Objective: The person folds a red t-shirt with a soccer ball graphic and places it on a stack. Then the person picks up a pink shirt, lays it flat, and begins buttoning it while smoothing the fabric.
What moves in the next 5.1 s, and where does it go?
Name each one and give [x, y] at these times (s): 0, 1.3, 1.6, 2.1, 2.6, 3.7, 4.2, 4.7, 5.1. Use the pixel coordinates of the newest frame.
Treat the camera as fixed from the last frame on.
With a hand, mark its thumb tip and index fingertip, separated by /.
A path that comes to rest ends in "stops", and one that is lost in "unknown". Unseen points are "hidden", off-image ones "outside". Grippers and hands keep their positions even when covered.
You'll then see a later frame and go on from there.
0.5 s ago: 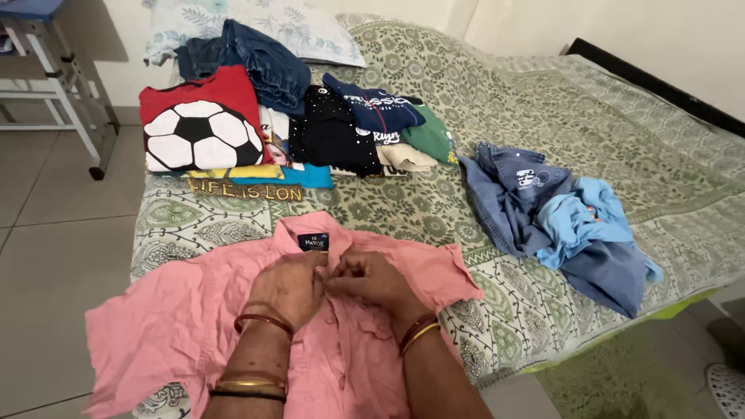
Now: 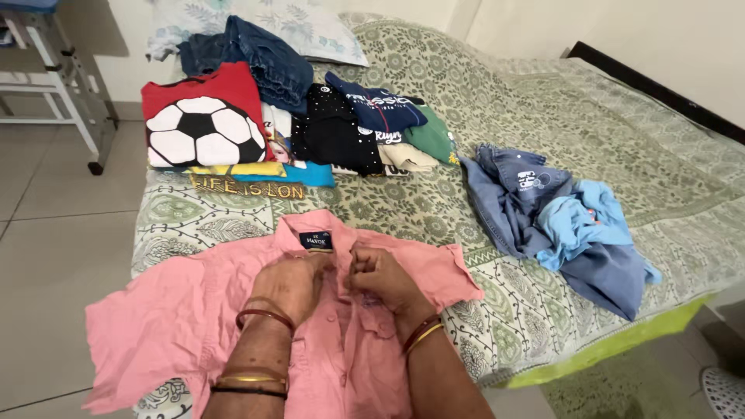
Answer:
pink button-up shirt: [312, 347] [294, 355] [301, 378] [305, 391] [308, 379] [318, 377] [316, 378] [312, 381] [319, 380]
left hand: [318, 272]/[331, 261] [357, 414]/[344, 383] outside outside [305, 397]/[312, 381] [325, 339]/[319, 335] [333, 335]/[322, 329] [333, 332]/[319, 329] [326, 323]/[324, 321]
right hand: [347, 283]/[360, 276] [336, 314]/[337, 320] [353, 335]/[352, 335] [339, 322]/[347, 332] [343, 328]/[341, 323] [348, 324]/[363, 330] [342, 318]/[358, 330] [341, 323]/[348, 323] [345, 323]/[344, 320]

